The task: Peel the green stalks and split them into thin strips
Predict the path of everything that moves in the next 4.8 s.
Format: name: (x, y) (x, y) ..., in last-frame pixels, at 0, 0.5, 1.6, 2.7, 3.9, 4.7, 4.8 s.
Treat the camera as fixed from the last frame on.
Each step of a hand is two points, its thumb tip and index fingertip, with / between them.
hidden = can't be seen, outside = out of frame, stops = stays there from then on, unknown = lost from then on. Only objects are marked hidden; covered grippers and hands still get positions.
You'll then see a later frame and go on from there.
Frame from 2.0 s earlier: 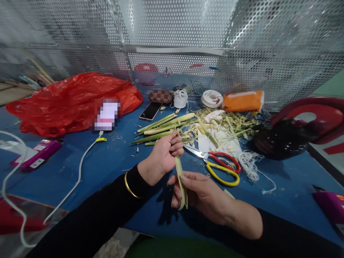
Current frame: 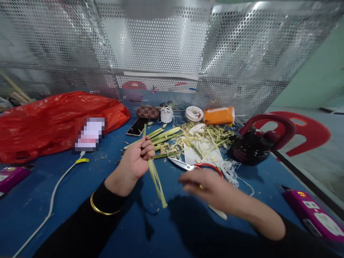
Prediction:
green stalk split into strips: (153, 171) (162, 187) (167, 184) (166, 180) (174, 152) (174, 161) (180, 164)
tangle of white string: (230, 172) (229, 175) (229, 174) (229, 174) (251, 178) (220, 181) (217, 182)
left hand: (149, 139)/(148, 139) (163, 149)/(162, 150) (162, 147)/(164, 150) (166, 146)/(169, 151) (204, 147)/(204, 144) (200, 157)/(199, 157) (209, 167)/(205, 160)
right hand: (186, 187)/(182, 186) (216, 148)/(213, 149) (168, 189)/(161, 202) (164, 199)/(165, 216) (247, 134)/(243, 138) (237, 142)/(236, 145) (238, 141)/(237, 145)

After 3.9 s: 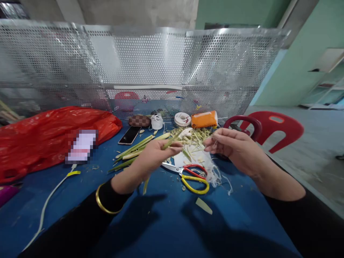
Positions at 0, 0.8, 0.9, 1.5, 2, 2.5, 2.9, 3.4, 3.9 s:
green stalk split into strips: (157, 156) (159, 164) (165, 167) (184, 164) (154, 181) (154, 185) (148, 178) (144, 173) (143, 173)
tangle of white string: (214, 171) (193, 176) (192, 178) (196, 171) (174, 166) (173, 166) (170, 163) (178, 152) (174, 156)
left hand: (182, 149)/(183, 147) (182, 159)/(181, 159) (189, 166)/(188, 161) (200, 172)/(195, 170) (176, 153)/(168, 158) (170, 151)/(164, 156) (162, 145)/(155, 152) (154, 141)/(150, 147) (151, 141)/(146, 146)
right hand: (213, 135)/(213, 139) (208, 142)/(209, 145) (208, 142)/(209, 145) (212, 126)/(214, 130) (202, 139)/(205, 137) (181, 158)/(185, 165) (203, 144)/(204, 148) (226, 136)/(228, 144) (247, 137)/(251, 135)

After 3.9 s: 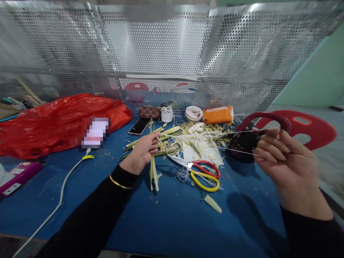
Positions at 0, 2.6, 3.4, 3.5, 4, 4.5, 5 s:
green stalk split into strips: (153, 163) (135, 147) (154, 177) (155, 177) (137, 173) (139, 160) (178, 151)
tangle of white string: (187, 149) (171, 155) (179, 165) (180, 165) (177, 158) (182, 157) (196, 163)
left hand: (162, 132)/(157, 137) (151, 129)/(148, 127) (177, 179)/(173, 180) (176, 176)/(173, 180) (161, 153)/(154, 158) (165, 148)/(164, 149) (198, 156)/(195, 156)

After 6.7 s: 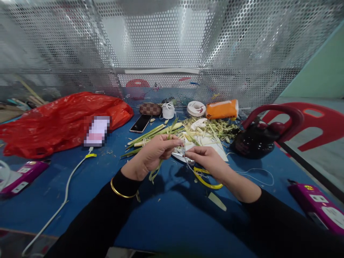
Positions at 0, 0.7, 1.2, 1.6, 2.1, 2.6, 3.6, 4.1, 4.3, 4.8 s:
green stalk split into strips: (160, 156) (148, 149) (137, 132) (147, 130) (166, 152) (169, 154) (161, 147) (143, 129) (146, 134) (145, 136)
tangle of white string: (184, 154) (170, 138) (168, 138) (174, 137) (188, 148) (190, 153) (184, 149) (173, 149) (174, 151) (293, 132)
left hand: (185, 142)/(179, 147) (157, 125)/(148, 131) (147, 130)/(145, 132) (164, 126)/(163, 123) (192, 146)/(193, 152) (193, 150)/(190, 156) (185, 145)/(183, 153) (168, 127)/(166, 132) (173, 131)/(170, 137) (171, 134)/(171, 139)
right hand: (184, 154)/(184, 158) (206, 137)/(208, 144) (229, 127)/(230, 135) (224, 131)/(225, 142) (205, 143)/(206, 152) (199, 154)/(195, 155) (204, 137)/(199, 134) (180, 150)/(180, 149) (180, 144)/(179, 149) outside

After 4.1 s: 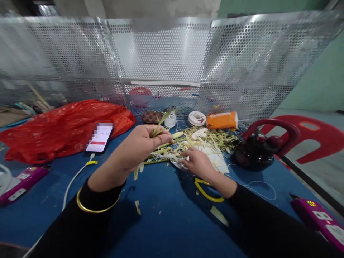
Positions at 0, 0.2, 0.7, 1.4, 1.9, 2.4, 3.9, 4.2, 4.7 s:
green stalk split into strips: (150, 140) (153, 145) (151, 147) (171, 159) (182, 165) (185, 177) (191, 190) (190, 186) (188, 194)
tangle of white string: (175, 158) (176, 161) (292, 149) (266, 179) stops
left hand: (174, 139)/(171, 144) (178, 143)/(175, 149) (177, 145)/(176, 150) (196, 161)/(191, 167) (196, 157)/(194, 171) (207, 164)/(203, 177) (206, 171)/(206, 176) (202, 166)/(202, 170) (206, 175)/(206, 178)
right hand: (182, 160)/(182, 159) (183, 154)/(181, 159) (343, 142)/outside (202, 159)/(202, 170) (210, 154)/(202, 154) (200, 166)/(197, 162) (201, 164)/(204, 170) (206, 158)/(202, 160) (206, 164)/(204, 168)

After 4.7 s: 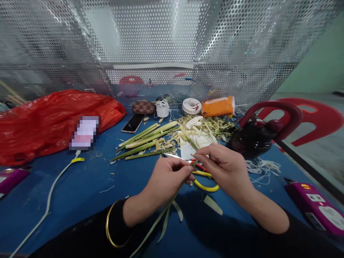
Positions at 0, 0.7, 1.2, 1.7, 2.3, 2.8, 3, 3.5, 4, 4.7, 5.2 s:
green stalk split into strips: (177, 190) (181, 175) (186, 180) (176, 163) (182, 175) (180, 171) (179, 169) (180, 170) (180, 168) (176, 167) (175, 155)
left hand: (197, 168)/(197, 172) (190, 152)/(190, 154) (194, 151)/(195, 153) (184, 138)/(186, 138) (200, 158)/(197, 163) (200, 156)/(197, 160) (200, 157)/(197, 161) (202, 159)/(198, 160) (199, 158)/(196, 160) (193, 170)/(197, 175) (189, 150)/(192, 152)
right hand: (198, 156)/(196, 160) (195, 154)/(192, 156) (185, 163)/(193, 173) (209, 145)/(201, 144) (203, 150)/(205, 150) (198, 156)/(198, 155) (196, 156)/(197, 158) (197, 153)/(202, 160) (197, 151)/(202, 160) (205, 154)/(203, 161) (201, 155)/(197, 162)

